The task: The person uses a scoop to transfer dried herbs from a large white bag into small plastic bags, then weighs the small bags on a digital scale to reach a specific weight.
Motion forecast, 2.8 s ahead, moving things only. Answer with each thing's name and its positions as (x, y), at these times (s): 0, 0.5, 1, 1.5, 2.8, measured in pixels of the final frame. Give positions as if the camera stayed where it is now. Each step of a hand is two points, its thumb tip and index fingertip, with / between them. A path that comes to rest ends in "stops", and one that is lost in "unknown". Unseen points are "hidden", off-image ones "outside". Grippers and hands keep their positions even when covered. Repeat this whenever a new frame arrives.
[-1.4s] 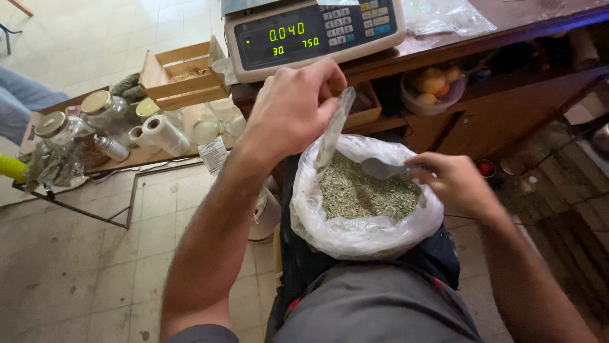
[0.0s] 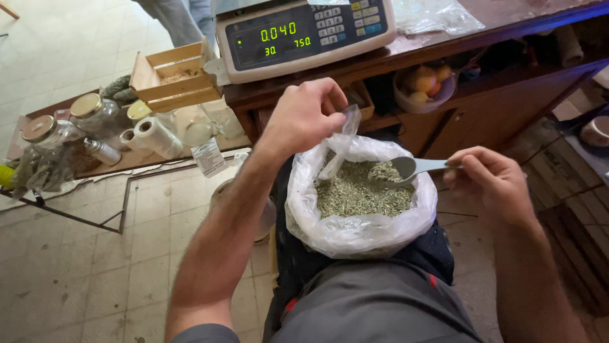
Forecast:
gray plastic scoop: (411, 168) (443, 144) (434, 144) (415, 144) (383, 192)
small clear plastic bag: (340, 143) (352, 157) (359, 169) (372, 170) (334, 154)
left hand: (340, 117)/(345, 113) (358, 133)/(371, 125) (371, 143)/(384, 128) (377, 140)/(391, 127) (330, 130)/(337, 114)
right hand: (461, 160)/(450, 163) (535, 137)/(506, 142) (512, 124)/(491, 133) (453, 123)/(452, 134) (416, 192)/(406, 190)

